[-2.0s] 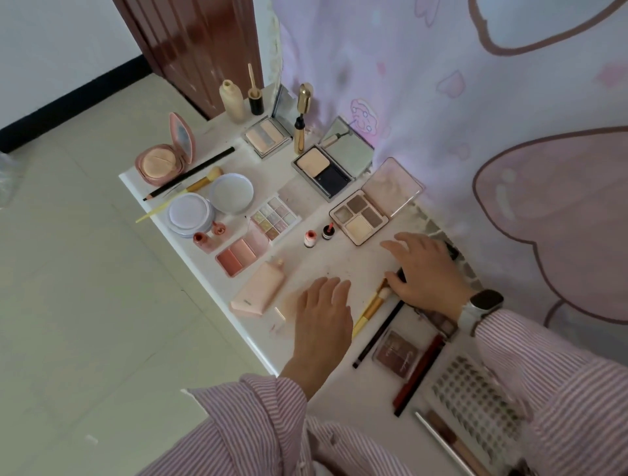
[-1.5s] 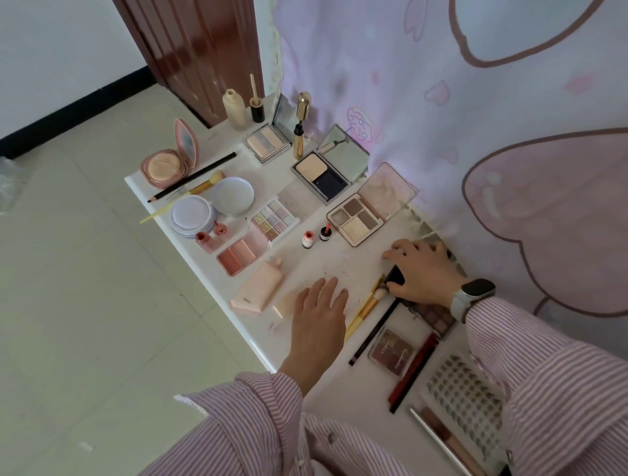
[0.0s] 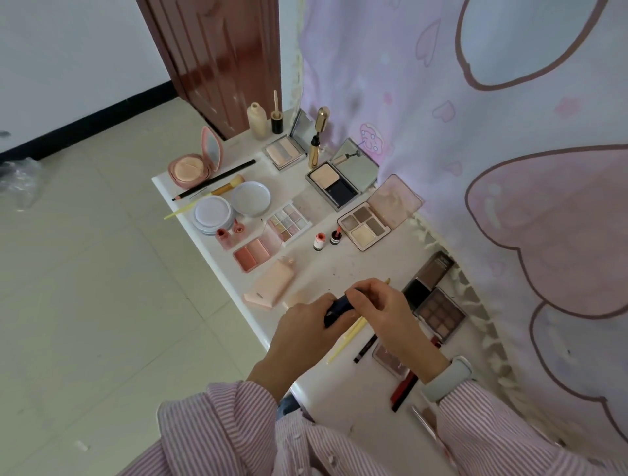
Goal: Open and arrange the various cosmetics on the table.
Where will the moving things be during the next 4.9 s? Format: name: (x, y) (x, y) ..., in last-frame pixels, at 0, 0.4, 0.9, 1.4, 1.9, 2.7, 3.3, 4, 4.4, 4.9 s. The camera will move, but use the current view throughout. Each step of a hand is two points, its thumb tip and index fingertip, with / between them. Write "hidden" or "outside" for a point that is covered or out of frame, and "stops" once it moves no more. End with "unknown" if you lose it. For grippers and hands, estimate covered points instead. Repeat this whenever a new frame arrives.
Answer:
small purple bottle with white nozzle: (353, 299) (388, 275) (374, 281) (355, 252) (349, 245) stops
dark navy round cap: (335, 311) (308, 308) (319, 288) (326, 260) (331, 261) stops
brown glass foundation bottle: (435, 270) (435, 270) (435, 270) (435, 270) (435, 270) (438, 265) (422, 293) (364, 343) (348, 320) (328, 311)
black square cap: (416, 292) (416, 292) (416, 292) (416, 292) (416, 292) (437, 292) (459, 291) (377, 326) (432, 262) (406, 274)
left hand: (357, 308)/(334, 317) (331, 300)/(325, 307) (331, 289)/(333, 276) (334, 263)/(326, 251) (338, 265)/(320, 244) (361, 318)/(356, 295) (389, 320)/(374, 278) (389, 337)/(377, 330) (374, 324)/(357, 299) (339, 312)/(330, 290)
right hand: (345, 291)/(342, 294) (405, 258)/(394, 267) (371, 287)/(363, 277) (350, 257)/(354, 251) (345, 251)/(358, 234) (400, 286)/(412, 277) (455, 276)/(450, 275) (372, 304)/(365, 312) (436, 247)/(428, 252) (407, 264)/(406, 258)

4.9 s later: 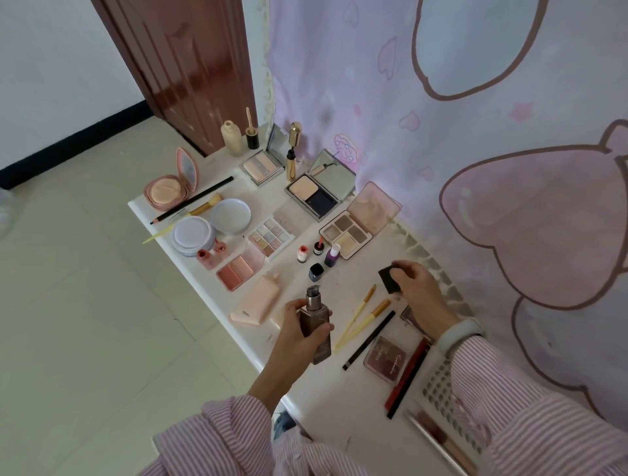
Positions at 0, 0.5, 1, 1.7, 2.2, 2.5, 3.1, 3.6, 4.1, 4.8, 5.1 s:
brown glass foundation bottle: (315, 325) (322, 307) (360, 295) (411, 261) stops
black square cap: (391, 279) (377, 255) stops
thin yellow makeup brush: (358, 312) (358, 312) (358, 312) (358, 312) (364, 304) (346, 294) (330, 294) stops
thick yellow makeup brush with gold ferrule: (365, 323) (365, 323) (365, 323) (365, 323) (365, 323) (365, 323) (362, 325) (335, 305) (343, 298) stops
slim black eyebrow pencil: (369, 340) (369, 340) (369, 340) (369, 340) (369, 340) (369, 340) (369, 340) (369, 340) (366, 341) (358, 353) (362, 350)
left hand: (327, 324)/(316, 302) (331, 318)/(327, 288) (365, 303)/(362, 269) (349, 327)/(347, 305) (352, 314)/(346, 308) (329, 303)/(326, 308) (321, 341)/(325, 323) (317, 375)/(314, 348) (310, 369)/(312, 347) (344, 351)/(348, 339) (358, 361)/(343, 324)
right hand: (391, 269)/(389, 263) (376, 264)/(389, 237) (356, 313)/(358, 295) (400, 274)/(405, 263) (403, 271)/(403, 269) (417, 281)/(418, 270) (369, 308)/(357, 303) (350, 308)/(347, 301) (354, 341)/(347, 342) (360, 331)/(352, 334) (384, 324)/(376, 328)

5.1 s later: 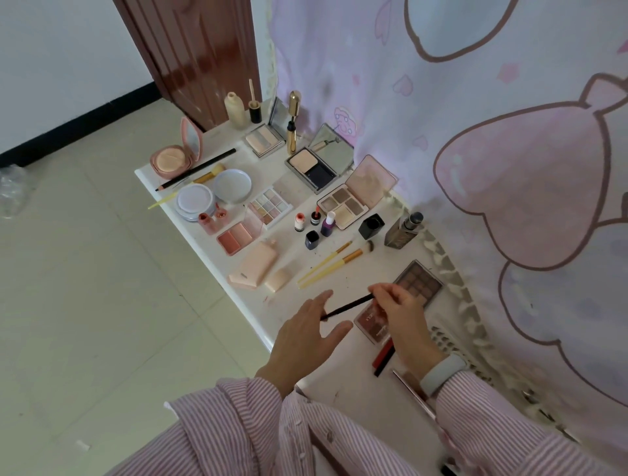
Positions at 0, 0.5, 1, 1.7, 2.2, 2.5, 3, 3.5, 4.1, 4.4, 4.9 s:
slim black eyebrow pencil: (350, 305) (343, 276) (341, 272) stops
black eyebrow pencil cap: hidden hidden (311, 316) (349, 282) stops
nine-pan brown eyeshadow palette: (418, 285) (418, 285) (418, 285) (418, 285) (413, 286) (409, 284) (408, 366) (376, 457) (362, 423) (358, 417) (373, 381)
left hand: (347, 318)/(335, 287) (278, 338)/(301, 315) (306, 299)/(299, 292) (324, 336)/(306, 298) (324, 337)/(306, 299) (325, 336)/(306, 299) (361, 334)/(389, 342) (354, 400)/(370, 402) (341, 394)/(347, 367) (350, 387)/(354, 364) (358, 351)/(376, 350)
right hand: (374, 287)/(365, 289) (372, 256)/(370, 253) (318, 321)/(314, 320) (362, 274)/(353, 263) (410, 302)/(417, 268) (403, 290)/(421, 259) (400, 370)/(411, 316) (371, 408)/(355, 377) (375, 406)/(372, 397) (373, 418)/(365, 394) (404, 331)/(391, 313)

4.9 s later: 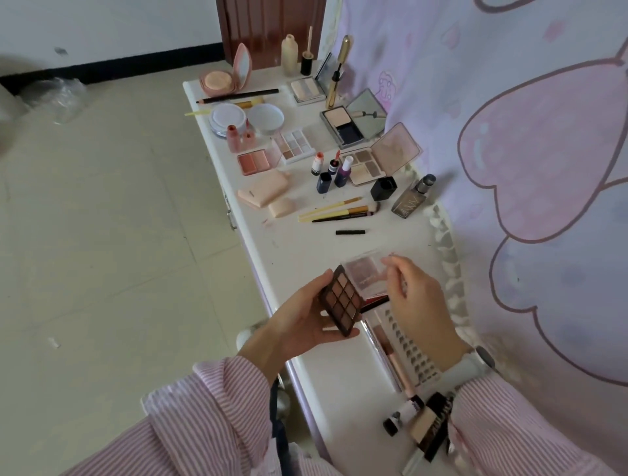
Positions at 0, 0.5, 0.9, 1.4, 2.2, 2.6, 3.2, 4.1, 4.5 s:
nine-pan brown eyeshadow palette: (342, 299) (401, 245) (399, 240) stops
small clear four-pan eyeshadow palette: (365, 272) (362, 272) (359, 272) (356, 272) (309, 292) (324, 282) (362, 281) (413, 273) (419, 272)
left hand: (337, 274)/(353, 285) (388, 259)/(381, 226) (391, 264)/(384, 240) (309, 288)/(308, 260) (309, 275)/(321, 274) (331, 284)/(326, 268) (355, 273)/(365, 260) (406, 285)/(390, 257) (407, 286)/(395, 257)
right hand: (386, 268)/(378, 253) (453, 230)/(441, 233) (447, 220)/(453, 211) (343, 279)/(363, 247) (316, 304)/(314, 265) (330, 293)/(323, 274) (388, 266)/(380, 259) (456, 266)/(448, 261) (462, 264)/(457, 256)

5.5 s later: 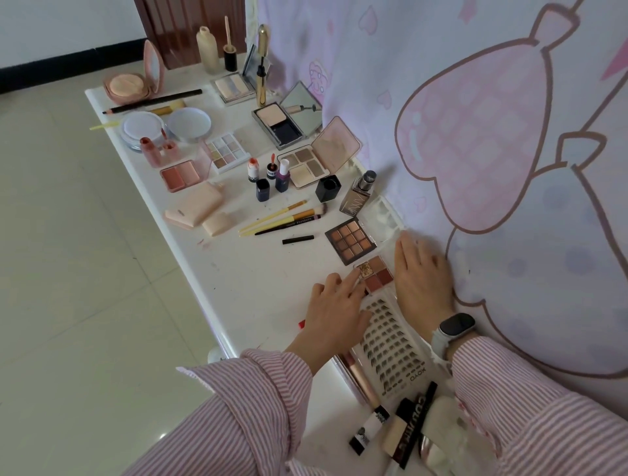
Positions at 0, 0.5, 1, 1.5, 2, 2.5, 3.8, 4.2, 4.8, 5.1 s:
red eyeliner pen: hidden (341, 301) (310, 295) (302, 292) (300, 286) (289, 236) stops
red pen cap: hidden hidden hidden hidden hidden (245, 290) (303, 239) stops
black eyeliner pen: (328, 321) (328, 321) (328, 321) (328, 321) (328, 321) (328, 321) (306, 254) (291, 296) (269, 320) (261, 314)
left hand: (371, 306)/(363, 274) (311, 303)/(313, 282) (263, 318)/(260, 286) (280, 313)/(279, 302) (279, 306)/(266, 277) (245, 288)/(245, 283) (251, 312)/(257, 296) (262, 306)/(278, 312) (271, 319)/(281, 321) (266, 319)/(264, 308)
right hand: (398, 273)/(401, 232) (371, 297)/(360, 282) (311, 292)/(306, 288) (301, 290)/(297, 292) (308, 273)/(303, 282) (311, 241)/(309, 247) (306, 256)/(305, 248) (317, 272)/(311, 265) (288, 299)/(281, 301) (309, 281)/(304, 284)

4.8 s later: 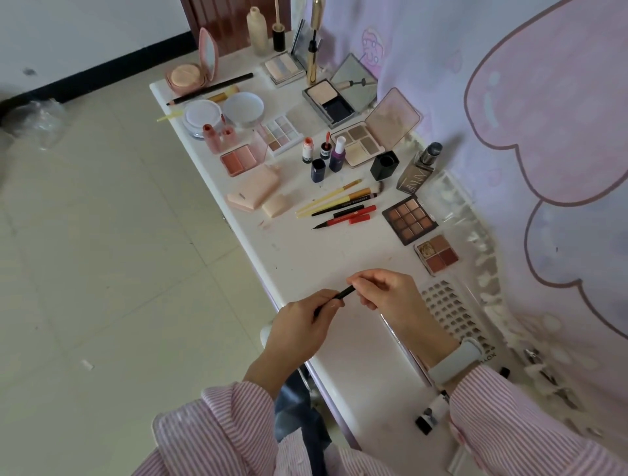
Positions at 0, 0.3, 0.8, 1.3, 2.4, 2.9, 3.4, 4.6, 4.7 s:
black eyeliner pen: (336, 298) (325, 293) (361, 233) (354, 232) stops
black eyeliner cap: hidden (361, 271) (416, 257) (367, 248) (367, 233) stops
clear false eyelash box: (455, 317) (455, 317) (455, 317) (455, 317) (454, 330) (460, 325) (495, 374) outside outside
left hand: (333, 298)/(342, 300) (327, 298)/(324, 287) (355, 231)/(352, 224) (326, 260)/(325, 245) (338, 295)/(331, 262) (364, 323)/(344, 278) (393, 366)/(368, 315) (283, 296)/(342, 309) (277, 297)/(331, 307)
right hand: (350, 278)/(344, 280) (371, 260)/(366, 263) (433, 254)/(425, 251) (382, 241)/(378, 240) (409, 324)/(438, 283) (403, 314)/(440, 263) (401, 335)/(445, 268) (338, 366)/(310, 322) (331, 371)/(305, 333)

